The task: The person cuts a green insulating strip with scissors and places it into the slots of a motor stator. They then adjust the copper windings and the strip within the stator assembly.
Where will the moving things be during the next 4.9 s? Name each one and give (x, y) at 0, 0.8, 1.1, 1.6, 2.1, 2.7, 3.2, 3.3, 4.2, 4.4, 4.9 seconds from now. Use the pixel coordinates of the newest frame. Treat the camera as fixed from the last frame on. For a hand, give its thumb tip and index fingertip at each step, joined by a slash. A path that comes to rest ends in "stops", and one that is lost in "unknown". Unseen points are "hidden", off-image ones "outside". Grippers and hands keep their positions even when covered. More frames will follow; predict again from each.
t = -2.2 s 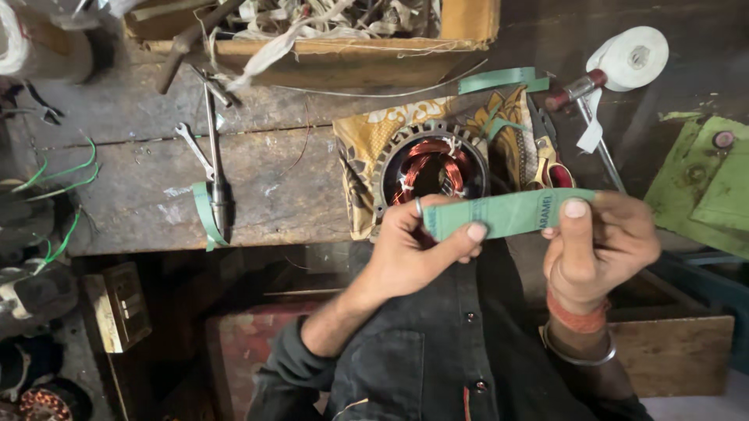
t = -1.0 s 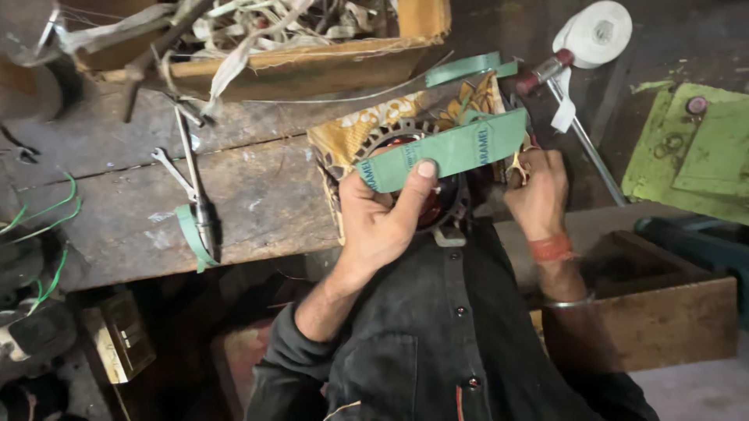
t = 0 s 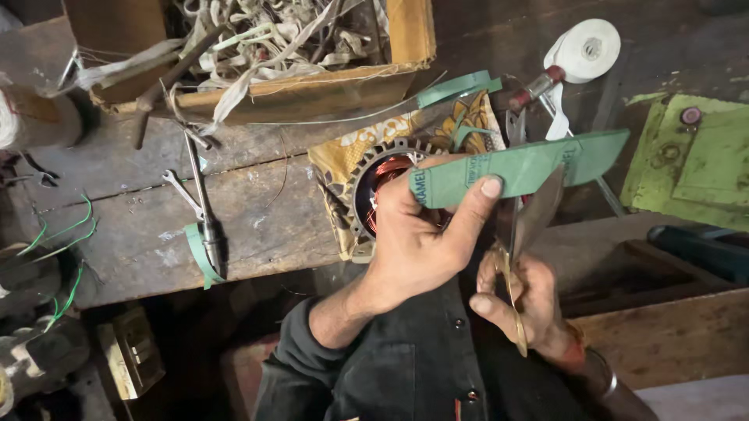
green insulating strip: (515, 170) (531, 180) (526, 174) (304, 218) (377, 259) (377, 286) (384, 264) (383, 259) (352, 213) (376, 199) (380, 187)
green insulating strip piece: hidden hidden hidden hidden (362, 287) (444, 312) (443, 219) (424, 208) hidden hidden hidden
brass-handled scissors: (513, 248) (512, 247) (512, 242) (521, 181) stops
motor stator with copper windings: (398, 193) (398, 193) (398, 193) (398, 193) (398, 193) (398, 193) (374, 225) (376, 221) (399, 229) (413, 225) (416, 217)
left hand: (492, 188)/(492, 184) (511, 194)/(509, 190) (504, 188)/(503, 182) (314, 210)/(297, 208) (396, 266)/(372, 249) (398, 301)/(386, 286) (387, 274)/(357, 220) (390, 276)/(362, 221) (362, 221)/(346, 190) (390, 206)/(382, 182) (393, 185)/(375, 190)
right hand: (477, 301)/(488, 283) (478, 274)/(483, 266) (478, 284)/(486, 275) (509, 210)/(529, 218) (468, 256)/(476, 239) (449, 299)/(448, 286) (457, 227)/(457, 211) (435, 218)/(436, 201) (409, 197)/(398, 182) (412, 189)/(409, 178) (435, 197)/(442, 187)

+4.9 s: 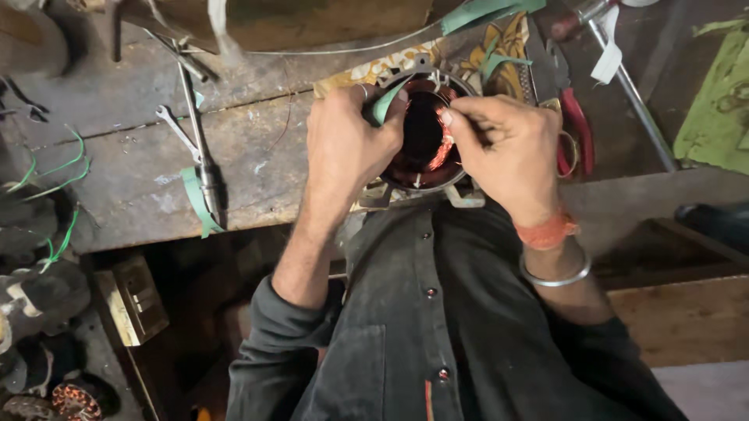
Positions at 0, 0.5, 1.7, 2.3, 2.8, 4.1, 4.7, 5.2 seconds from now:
green insulating strip: (387, 101) (391, 93) (406, 96) (382, 92) (384, 74) (379, 62) (374, 88) (371, 90)
green insulating strip piece: hidden hidden hidden hidden hidden (394, 134) (412, 110) hidden
motor stator with copper windings: (426, 132) (426, 135) (424, 126) (412, 137) (389, 147) (398, 143) (387, 143) (388, 137)
left hand: (402, 95)/(382, 106) (404, 98)/(393, 119) (409, 105)/(389, 129) (402, 110)/(379, 95) (389, 104)/(366, 73) (399, 89)/(366, 46) (397, 109)/(384, 101) (401, 113)/(386, 106)
right hand: (449, 107)/(457, 95) (452, 110)/(453, 103) (445, 103)/(453, 105) (446, 120)/(453, 135) (419, 119)/(431, 142) (433, 113)/(448, 113) (429, 118)/(435, 108) (432, 127)/(435, 125)

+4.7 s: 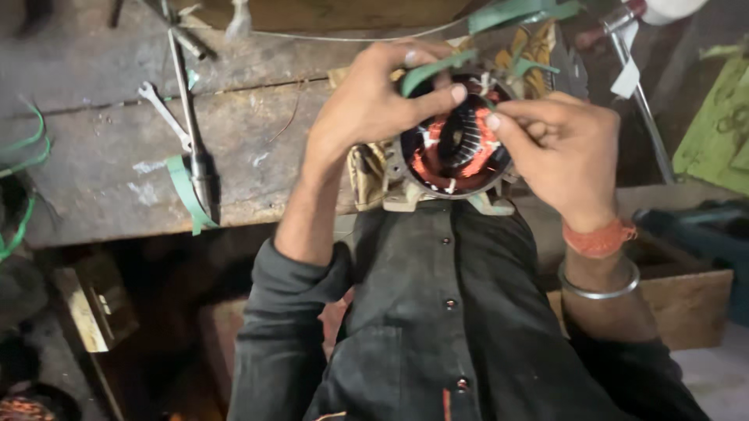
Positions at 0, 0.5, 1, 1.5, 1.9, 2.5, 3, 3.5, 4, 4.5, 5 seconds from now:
green insulating strip: (433, 70) (428, 72) (426, 95) (417, 93) (400, 73) (330, 98) (396, 78) (394, 76) (368, 86) (509, 187) (594, 271)
green insulating strip piece: (489, 105) hidden hidden hidden (507, 104) stops
motor stator with copper windings: (454, 140) (457, 134) (461, 134) (463, 134) (476, 122) (470, 108) (475, 114) (466, 119) (482, 112) stops
left hand: (459, 99)/(440, 87) (462, 103)/(441, 93) (449, 130)/(435, 106) (442, 129)/(433, 106) (421, 100)/(417, 87) (355, 107)/(349, 103) (439, 95)/(419, 78) (435, 97)/(423, 90) (426, 103)/(390, 86) (491, 223)/(491, 199) (497, 196)/(551, 166)
right hand: (494, 114)/(502, 103) (493, 123)/(495, 121) (480, 122)/(518, 42) (486, 126)/(501, 59) (537, 91)/(559, 13) outside outside outside/(463, 10) (585, 20)/(559, 62) (535, 195)/(545, 143) (642, 292)/(641, 271)

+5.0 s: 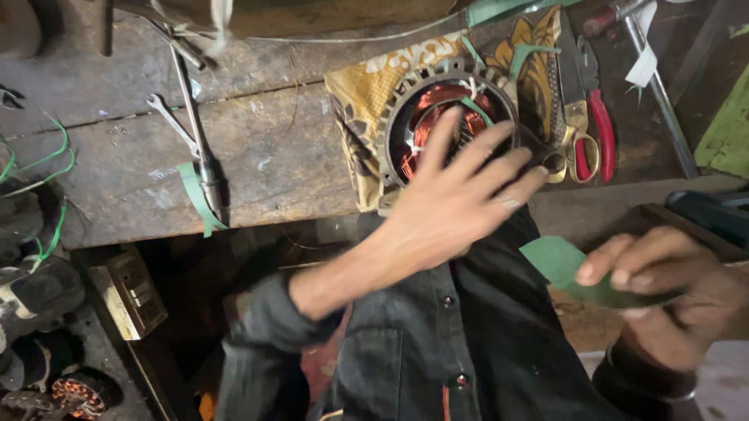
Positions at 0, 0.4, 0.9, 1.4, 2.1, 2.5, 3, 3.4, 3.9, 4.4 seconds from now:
green insulating strip: (579, 276) (533, 306) (494, 233) (524, 217) (488, 200) (475, 213) (463, 215) (437, 206) (439, 204) (456, 198)
motor stator with copper windings: (451, 131) (451, 131) (451, 131) (451, 131) (451, 131) (451, 131) (456, 156) (459, 156) (458, 166) (458, 166)
left hand: (482, 205)/(530, 173) (505, 199)/(517, 187) (459, 206)/(484, 197) (570, 121)/(518, 139) (618, 160)/(605, 20) (421, 204)/(369, 156) (431, 211)/(372, 149) (431, 215)/(374, 143) (384, 177)/(380, 172) (423, 244)/(396, 224)
right hand: (628, 296)/(626, 275) (567, 329)/(556, 311) (508, 249)/(513, 234) (530, 228)/(520, 220) (508, 233)/(494, 217) (496, 222)/(483, 213) (491, 222)/(474, 208) (469, 219)/(453, 202) (473, 222)/(450, 202) (486, 218)/(481, 200)

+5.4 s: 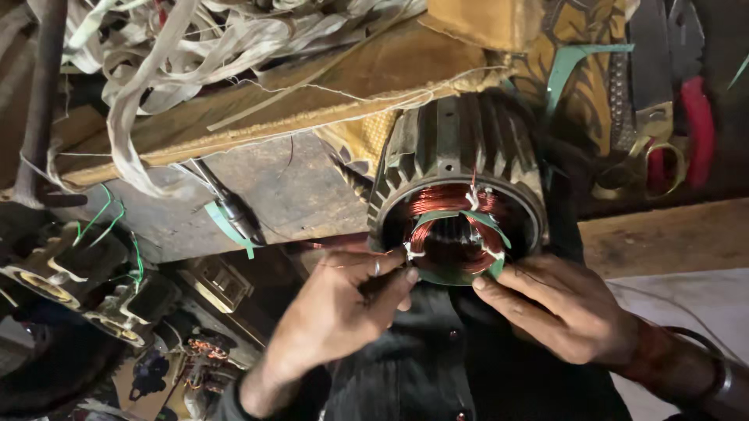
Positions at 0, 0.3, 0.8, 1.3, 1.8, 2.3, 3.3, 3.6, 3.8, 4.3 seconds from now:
left hand: (409, 282)/(415, 270) (409, 276)/(406, 275) (413, 275)/(401, 292) (409, 281)/(399, 261) (406, 271)/(410, 270) (415, 281)/(412, 260) (415, 270)/(395, 260) (410, 271)/(396, 259) (415, 269)/(397, 261) (414, 271)/(396, 267)
right hand: (499, 298)/(483, 281) (507, 297)/(487, 280) (510, 297)/(488, 281) (509, 294)/(488, 276) (509, 297)/(488, 270) (492, 303)/(491, 280) (477, 272)/(484, 243) (482, 270)/(485, 246) (480, 269)/(484, 243) (484, 276)/(484, 244)

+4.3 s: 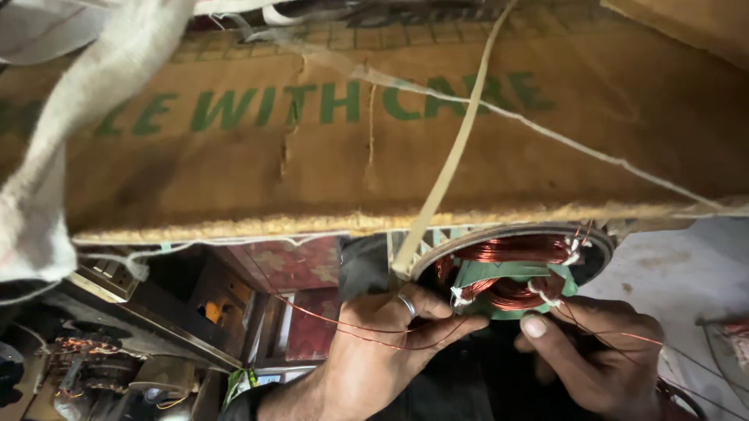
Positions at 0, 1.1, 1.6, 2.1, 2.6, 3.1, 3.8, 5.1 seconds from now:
green insulating strip: (506, 312) (512, 310) (507, 308) (500, 310) (510, 342) (534, 375) (517, 351) (519, 362)
motor stator with copper windings: (509, 264) (509, 264) (509, 264) (509, 264) (520, 246) (508, 259) (505, 224) (505, 224)
left hand: (473, 326)/(448, 319) (470, 325)/(442, 315) (471, 326)/(445, 321) (478, 338)/(442, 317) (495, 357)/(417, 250) (480, 393)/(414, 311) (471, 359)/(491, 382) (451, 379)/(484, 385)
right hand: (535, 321)/(540, 286) (523, 341)/(516, 298) (529, 320)/(520, 295) (530, 316)/(544, 295) (528, 330)/(615, 243) (551, 385)/(660, 309) (543, 383)/(517, 383) (541, 392)/(512, 380)

